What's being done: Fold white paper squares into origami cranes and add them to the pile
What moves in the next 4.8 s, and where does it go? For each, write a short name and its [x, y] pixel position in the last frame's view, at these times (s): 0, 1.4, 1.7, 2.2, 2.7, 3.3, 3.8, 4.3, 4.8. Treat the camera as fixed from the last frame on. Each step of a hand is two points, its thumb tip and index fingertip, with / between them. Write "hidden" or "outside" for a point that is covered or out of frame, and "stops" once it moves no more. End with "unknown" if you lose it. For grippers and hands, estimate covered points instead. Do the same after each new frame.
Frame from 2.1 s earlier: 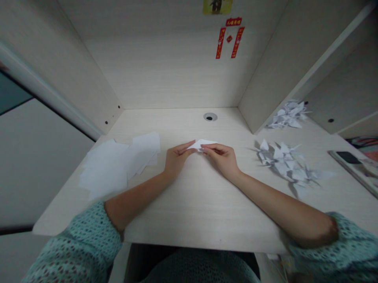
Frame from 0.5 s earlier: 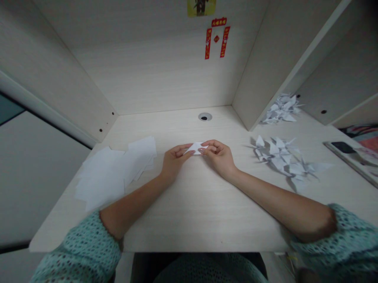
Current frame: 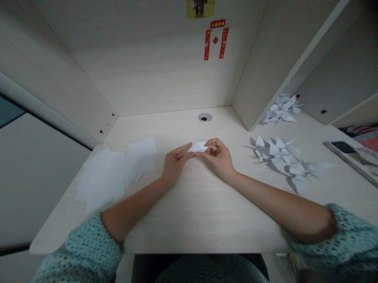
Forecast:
left hand: [193, 153]/[190, 144] [192, 151]/[190, 154] [195, 153]/[193, 151] [194, 154]/[182, 136] [195, 156]/[191, 153] [197, 156]/[196, 150] [195, 154]/[196, 153] [193, 153]/[194, 151] [192, 152]/[192, 150]
right hand: [198, 153]/[207, 148] [196, 159]/[198, 147] [198, 154]/[196, 148] [199, 152]/[195, 146] [198, 154]/[195, 149] [199, 154]/[197, 151] [198, 154]/[198, 153] [199, 152]/[199, 151] [199, 151]/[198, 149]

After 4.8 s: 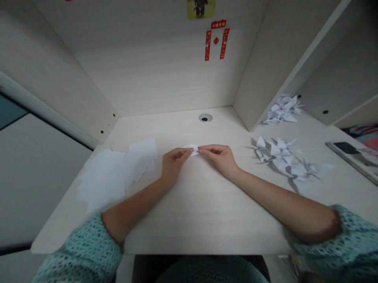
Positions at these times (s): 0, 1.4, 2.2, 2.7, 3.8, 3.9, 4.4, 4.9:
left hand: [192, 152]/[192, 150] [192, 151]/[189, 152] [192, 151]/[181, 150] [193, 153]/[182, 151] [189, 150]/[183, 144] [191, 150]/[184, 144] [194, 153]/[186, 146] [194, 153]/[183, 139]

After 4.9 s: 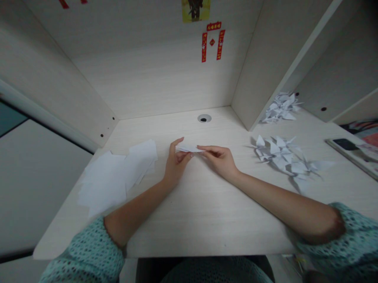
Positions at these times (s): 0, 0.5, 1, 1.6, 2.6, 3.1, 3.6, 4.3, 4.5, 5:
left hand: [194, 154]/[183, 140] [194, 156]/[194, 150] [192, 155]/[192, 152] [193, 154]/[194, 153] [191, 152]/[190, 152] [191, 152]/[190, 151] [191, 153]/[190, 151] [189, 151]/[188, 150] [188, 150]/[187, 150] [182, 148]/[181, 150]
right hand: [200, 152]/[198, 147] [200, 154]/[197, 147] [199, 156]/[198, 153] [199, 155]/[198, 154] [199, 153]/[200, 150] [200, 153]/[199, 149] [200, 152]/[200, 150] [198, 154]/[197, 152] [197, 155]/[197, 154] [198, 157]/[198, 156]

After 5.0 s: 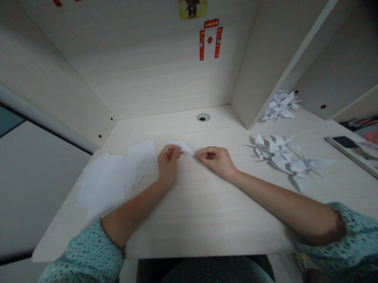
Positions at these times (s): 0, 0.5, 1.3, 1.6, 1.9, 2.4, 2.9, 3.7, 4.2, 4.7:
folded white paper: [183, 147] [189, 147] [190, 148] [191, 148] [191, 148] [190, 149] [191, 152] [189, 152] [194, 157] [192, 147]
left hand: [181, 148]/[180, 149] [188, 152]/[187, 150] [189, 152]/[188, 151] [190, 152]/[188, 150] [190, 152]/[188, 151] [191, 152]/[179, 151] [193, 155]/[178, 156] [189, 153]/[178, 159] [191, 156]/[187, 148] [191, 154]/[189, 147]
right hand: [197, 157]/[197, 156] [197, 154]/[197, 148] [197, 155]/[197, 151] [196, 154]/[197, 152] [197, 154]/[197, 152] [196, 156]/[204, 157] [194, 159]/[200, 154] [194, 160]/[198, 158] [198, 155]/[193, 155] [198, 155]/[195, 143]

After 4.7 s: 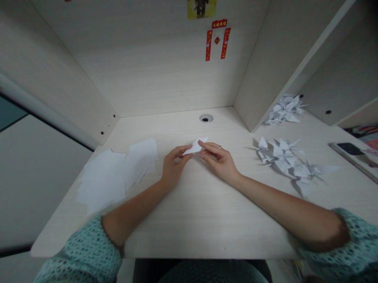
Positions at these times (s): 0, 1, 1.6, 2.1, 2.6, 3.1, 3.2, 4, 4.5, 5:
folded white paper: [195, 147] [200, 150] [203, 149] stops
left hand: [193, 154]/[192, 147] [195, 156]/[194, 155] [193, 155]/[193, 155] [192, 153]/[189, 145] [193, 154]/[192, 150] [193, 153]/[191, 149] [192, 153]/[191, 149] [193, 153]/[192, 149] [197, 155]/[196, 149] [198, 155]/[197, 160]
right hand: [201, 156]/[198, 144] [200, 156]/[198, 154] [200, 155]/[198, 153] [202, 152]/[201, 150] [201, 155]/[199, 152] [201, 155]/[200, 151] [201, 154]/[201, 150] [202, 152]/[203, 149] [203, 152]/[213, 147] [204, 150]/[217, 147]

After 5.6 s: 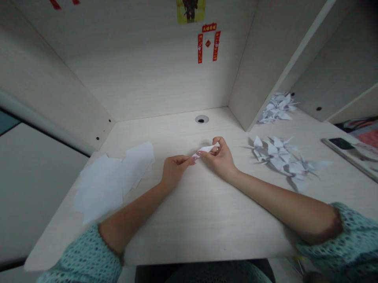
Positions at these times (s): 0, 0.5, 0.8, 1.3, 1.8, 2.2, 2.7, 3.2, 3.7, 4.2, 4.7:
left hand: [195, 157]/[195, 161] [196, 157]/[194, 164] [195, 157]/[194, 165] [182, 149]/[191, 156] [195, 158]/[194, 163] [194, 157]/[195, 164] [194, 158]/[194, 163] [193, 161]/[194, 163] [191, 157]/[192, 162] [194, 160]/[194, 163] [193, 160]/[193, 164]
right hand: [198, 152]/[213, 146] [200, 151]/[215, 144] [201, 150]/[213, 143] [203, 147]/[213, 141] [202, 150]/[210, 140] [202, 150]/[211, 140] [201, 151]/[209, 141] [199, 152]/[205, 142] [200, 152]/[204, 143] [200, 151]/[204, 142] [200, 151]/[204, 140]

